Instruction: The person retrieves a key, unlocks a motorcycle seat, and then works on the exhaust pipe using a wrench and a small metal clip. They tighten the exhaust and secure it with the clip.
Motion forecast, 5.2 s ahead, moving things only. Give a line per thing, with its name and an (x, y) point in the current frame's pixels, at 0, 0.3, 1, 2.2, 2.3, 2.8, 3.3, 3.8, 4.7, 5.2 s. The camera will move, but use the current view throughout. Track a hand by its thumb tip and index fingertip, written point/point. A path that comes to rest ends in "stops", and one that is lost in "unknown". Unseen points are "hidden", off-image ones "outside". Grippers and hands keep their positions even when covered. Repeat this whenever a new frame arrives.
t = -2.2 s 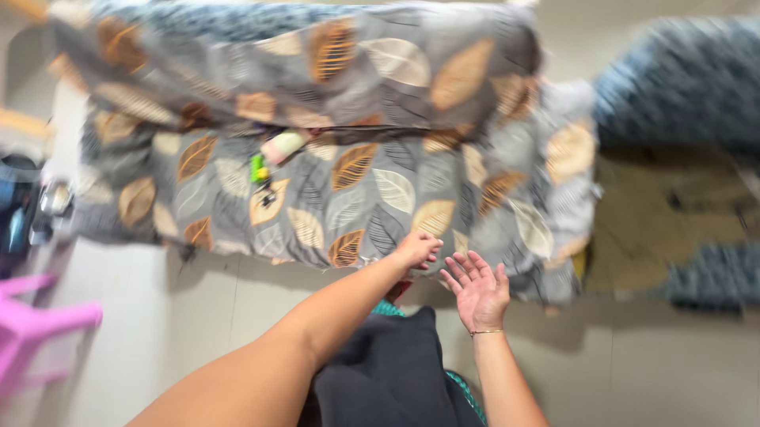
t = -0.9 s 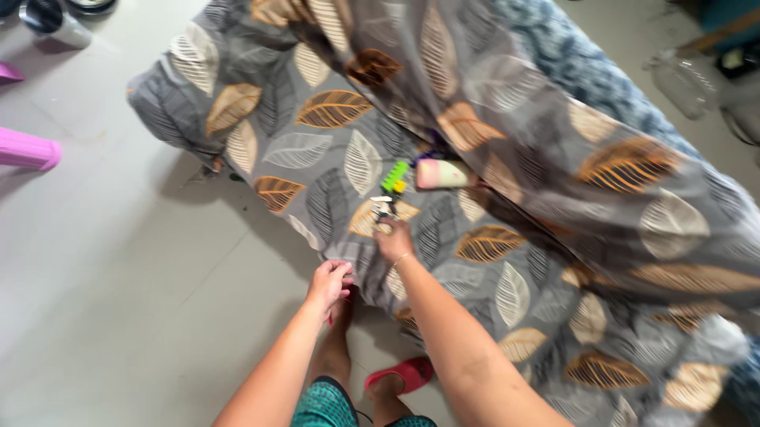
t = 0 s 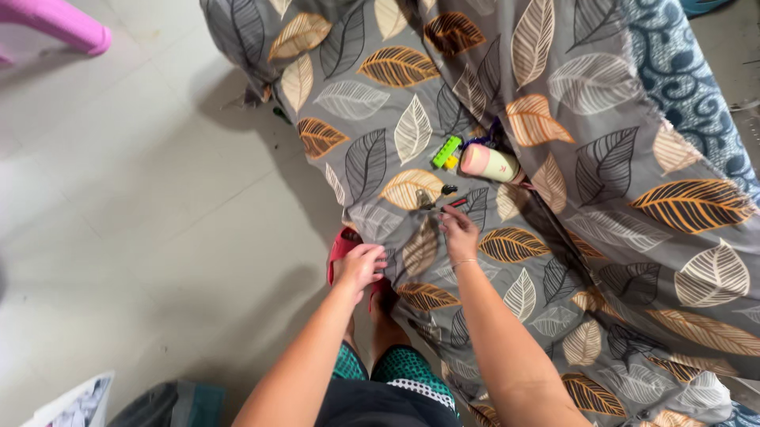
bunch of keys with dark fob: (437, 205) (471, 228) (310, 292) outside outside outside outside outside outside outside
left hand: (379, 249)/(381, 248) (414, 257)/(414, 257) (312, 275)/(318, 266) outside outside outside outside outside outside unknown
right hand: (446, 216)/(446, 208) (473, 230)/(473, 224) (345, 290)/(346, 283) outside outside outside outside outside outside outside

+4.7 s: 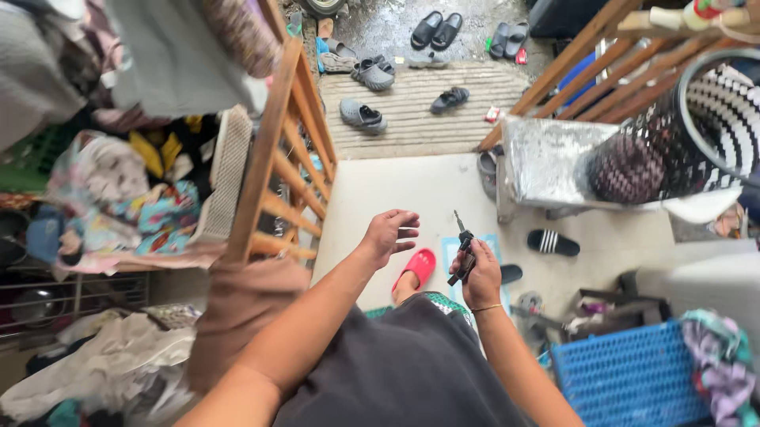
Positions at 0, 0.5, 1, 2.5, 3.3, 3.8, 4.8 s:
bunch of keys with dark fob: (463, 251) (480, 98) (464, 19) outside outside outside outside
left hand: (411, 214)/(416, 218) (521, 90)/(519, 108) outside outside outside outside outside
right hand: (478, 242)/(469, 243) (487, 84)/(483, 90) (469, 5)/(466, 10) outside outside outside outside

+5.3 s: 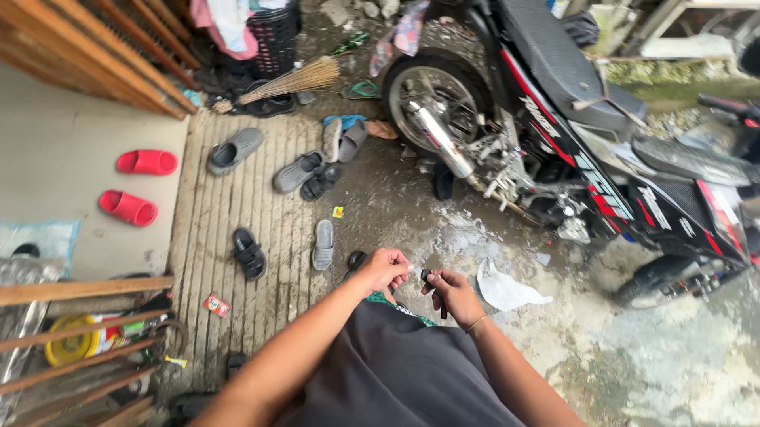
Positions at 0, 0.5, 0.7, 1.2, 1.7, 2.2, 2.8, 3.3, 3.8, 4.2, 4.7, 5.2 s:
bunch of keys with dark fob: (426, 276) (488, 262) (495, 222) (567, 190) (643, 198) (649, 146) (647, 142) (636, 145) hidden hidden hidden outside
black motorcycle compartment lid: (689, 160) (689, 160) (689, 160) (689, 160) (689, 160) (689, 160) (689, 160) (689, 160) (689, 160) (696, 163) (740, 133) outside
left hand: (411, 266)/(407, 270) (474, 237)/(469, 240) (483, 196)/(478, 201) (560, 171)/(556, 177) (611, 194)/(611, 189) (641, 137)/(643, 125) (637, 129)/(635, 125) (638, 133)/(633, 127) (638, 135)/(635, 126) (637, 135)/(632, 126) (643, 132)/(635, 125) (721, 158)/(723, 135)
right hand: (432, 275)/(426, 279) (494, 251)/(483, 252) (512, 215)/(496, 214) (576, 191)/(564, 189) (654, 198)/(643, 202) (656, 144)/(654, 151) (649, 139)/(649, 146) (638, 143)/(640, 150) (632, 140)/(637, 145) (632, 137)/(638, 141) outside outside

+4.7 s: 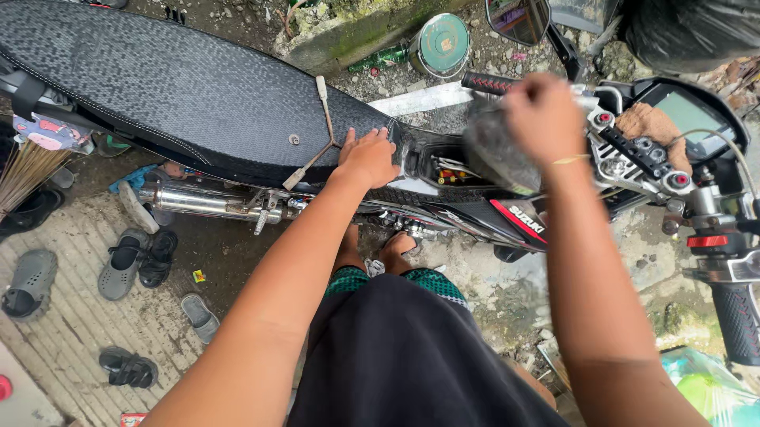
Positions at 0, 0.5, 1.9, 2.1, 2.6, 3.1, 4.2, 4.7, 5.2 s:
black motorcycle compartment lid: (503, 148) (629, 129) (605, 137) stops
metal wrench: (451, 164) hidden (486, 157) (474, 158) (446, 161) (467, 167) hidden hidden hidden
left hand: (396, 169)/(392, 149) (484, 197)/(485, 155) (443, 177)/(450, 170) (440, 183)/(444, 181) (437, 198)/(436, 187) (425, 221)/(419, 204) (154, 267)/(158, 254) (224, 326)/(228, 312) (249, 353)/(253, 331)
right hand: (514, 96)/(516, 99) (744, 126)/(725, 120) (496, 166)/(492, 149) (484, 171)/(481, 154) (451, 178)/(459, 163) (454, 215)/(454, 186) (190, 317)/(191, 296) (233, 357)/(235, 324) (277, 379)/(287, 345)

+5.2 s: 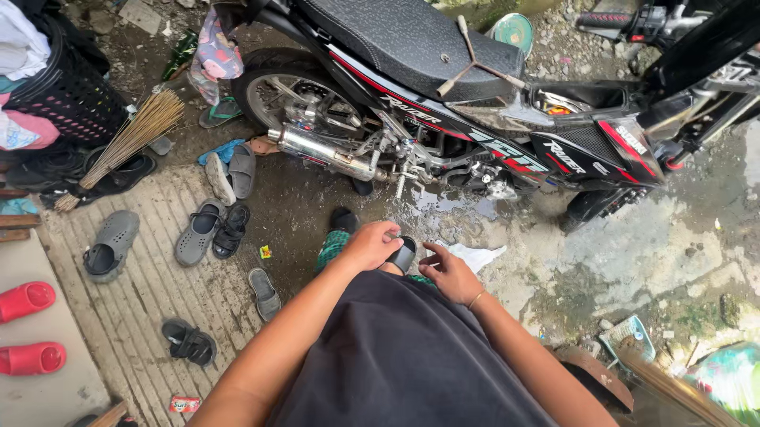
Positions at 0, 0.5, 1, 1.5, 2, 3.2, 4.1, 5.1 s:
small metal socket: (391, 235) (304, 220) (84, 190) outside outside outside outside outside
left hand: (400, 241)/(397, 229) (314, 223)/(311, 211) (90, 190)/(92, 180) (43, 40)/(48, 33) outside outside outside outside
right hand: (423, 270)/(425, 246) (347, 219)/(347, 200) (115, 177)/(112, 147) (66, 43)/(73, 14) outside outside outside outside

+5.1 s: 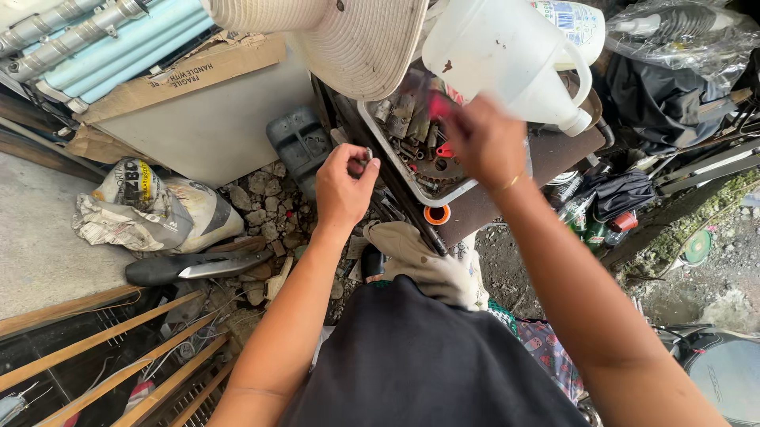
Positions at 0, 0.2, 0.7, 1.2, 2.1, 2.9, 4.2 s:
small metal socket: (361, 161) (369, 165) hidden hidden (383, 182) hidden hidden
red and black cloth: (437, 104) (423, 159) (490, 193) (542, 183) (430, 152) stops
clear plastic packet with red label: (454, 97) (454, 97) (454, 97) (454, 97) (454, 97) (424, 110) (437, 159)
grey wrapped metal part: (404, 113) (404, 113) (426, 91) (408, 87) (404, 93) stops
left hand: (378, 159)/(366, 155) (388, 160)/(377, 156) (423, 132)/(419, 121) (399, 104)/(390, 96) (404, 176)/(393, 173) (405, 169)/(394, 165) (422, 158)/(415, 154)
right hand: (449, 122)/(453, 121) (433, 192)/(435, 187) (514, 210)/(514, 207) (563, 214)/(563, 214) (439, 148)/(465, 117) (421, 185)/(441, 142) (441, 179)/(439, 180)

